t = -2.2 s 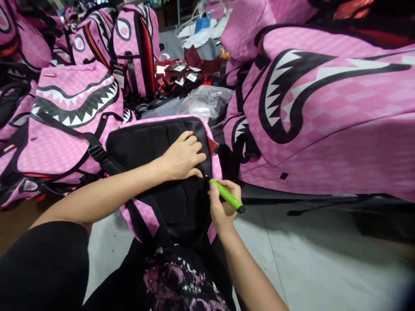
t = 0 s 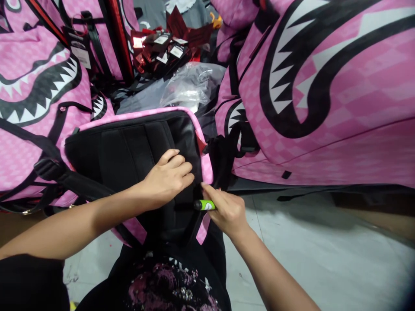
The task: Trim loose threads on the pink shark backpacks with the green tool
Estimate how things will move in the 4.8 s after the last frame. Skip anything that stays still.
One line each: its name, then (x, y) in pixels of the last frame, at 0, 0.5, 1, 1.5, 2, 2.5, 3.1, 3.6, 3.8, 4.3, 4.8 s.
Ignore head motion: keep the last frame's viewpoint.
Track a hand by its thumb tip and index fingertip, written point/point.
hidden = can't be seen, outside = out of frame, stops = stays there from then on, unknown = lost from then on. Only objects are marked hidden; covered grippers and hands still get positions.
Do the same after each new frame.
green thread-trimming tool: (206, 206) (200, 194) (222, 221) (334, 243) (240, 176) (228, 184) (216, 170) (225, 178) (227, 177) (212, 152) (204, 157)
pink shark backpack: (139, 173) (141, 172) (141, 171) (141, 173) (141, 171) (143, 171) (143, 166) (142, 165) (144, 165) (143, 162) (141, 161)
left hand: (189, 177)/(190, 177) (191, 176)/(193, 175) (185, 176)/(187, 179) (185, 179)/(185, 184) (185, 180)/(189, 181) (191, 181)/(193, 182) (190, 178)/(193, 179) (190, 178)/(193, 180) (190, 178)/(193, 180) (188, 168)/(189, 164) (188, 171)/(188, 167)
right hand: (205, 194)/(198, 186) (207, 177)/(196, 172) (223, 197)/(216, 196) (277, 218)/(269, 213) (211, 171)/(214, 175) (202, 179)/(203, 180) (195, 170)/(198, 175) (205, 173)/(206, 177) (201, 172)/(203, 176) (193, 161)/(202, 171) (191, 165)/(201, 171)

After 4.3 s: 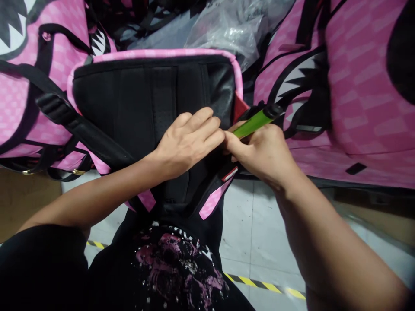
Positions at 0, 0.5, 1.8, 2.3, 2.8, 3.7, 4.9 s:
green thread-trimming tool: (253, 124) (239, 129) (273, 187) (283, 226) (301, 290) (195, 230) (198, 174)
pink shark backpack: (156, 130) (154, 128) (145, 144) (145, 184) (182, 215) (177, 203) (175, 194)
left hand: (215, 143)/(214, 138) (214, 147)/(214, 141) (207, 161)/(204, 164) (173, 211)/(153, 190) (178, 171)/(177, 162) (173, 156)/(204, 108) (177, 146)/(196, 101)
right hand: (220, 135)/(230, 148) (217, 139)/(229, 148) (232, 170)/(231, 169) unknown

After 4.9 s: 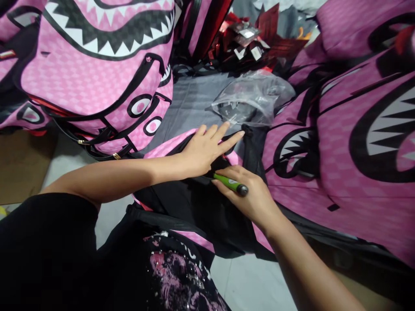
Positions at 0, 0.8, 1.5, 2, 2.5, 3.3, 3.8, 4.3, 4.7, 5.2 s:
green thread-trimming tool: (230, 184) (228, 185) (224, 183) (224, 183) (222, 184) (223, 183) (208, 181) (206, 182) (204, 179) (203, 178)
pink shark backpack: (201, 197) (199, 191) (198, 187) (198, 187) (198, 185) (201, 188) (199, 198) (202, 203) (203, 198) (202, 196)
left hand: (212, 159)/(242, 133) (213, 157)/(233, 136) (214, 159)/(234, 137) (215, 162)/(235, 139) (214, 160)/(234, 139) (212, 154)/(230, 138) (189, 164)/(224, 129) (184, 154)/(221, 133) (177, 152)/(214, 129) (179, 150)/(214, 130)
right hand: (215, 180)/(213, 175) (219, 185)/(218, 174) (214, 181)/(211, 173) (216, 181)/(212, 175) (213, 180)/(213, 174) (213, 180)/(213, 173) (203, 180)/(203, 171) (198, 180)/(199, 172) (195, 177)/(197, 169) (191, 174)/(191, 166)

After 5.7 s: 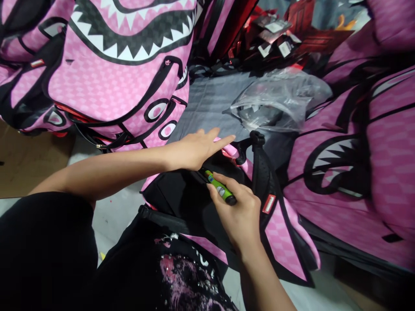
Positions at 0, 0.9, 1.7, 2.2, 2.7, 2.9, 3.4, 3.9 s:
green thread-trimming tool: (220, 188) (216, 185) (217, 187) (216, 185) (216, 183) (215, 183) (341, 148) (256, 121)
pink shark backpack: (215, 207) (213, 203) (213, 203) (212, 201) (211, 201) (210, 202) (209, 197) (206, 188)
right hand: (208, 184)/(209, 175) (207, 182)/(207, 174) (207, 181)/(204, 173) (208, 182)/(205, 173) (207, 181)/(204, 172) (207, 181)/(204, 173) (293, 134)/(289, 124) (251, 125)/(259, 126)

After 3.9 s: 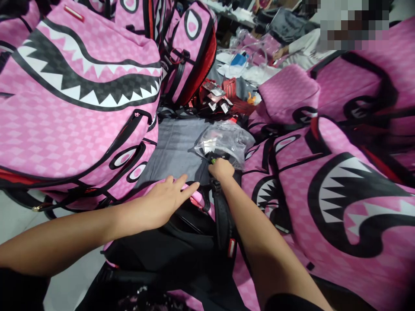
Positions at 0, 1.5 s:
green thread-trimming tool: (213, 161) (179, 228)
left hand: (163, 200)/(198, 183) (157, 223)/(154, 191)
right hand: (210, 164)/(216, 165) (186, 226)/(176, 222)

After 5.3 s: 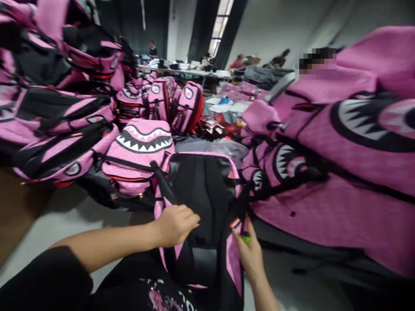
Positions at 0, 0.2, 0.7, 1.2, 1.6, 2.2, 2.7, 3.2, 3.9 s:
green thread-trimming tool: (245, 238) (249, 255) (256, 246) (245, 231) (265, 225) (257, 205) (250, 192) (255, 197) (262, 205)
pink shark backpack: (200, 216) (202, 222) (204, 207) (203, 206) (200, 202) (201, 194) stops
left hand: (191, 221)/(196, 216) (214, 212)/(222, 200) (227, 198)/(232, 194) (238, 203)/(233, 197) (230, 203)/(230, 192) (233, 198)/(230, 197) (231, 195)/(231, 195) (234, 199)/(231, 197) (232, 196)/(232, 197)
right hand: (235, 230)/(249, 220) (242, 241)/(252, 228) (252, 231)/(251, 223) (240, 228)/(251, 218) (253, 213)/(254, 212) (245, 195)/(242, 201) (237, 189)/(239, 196) unknown

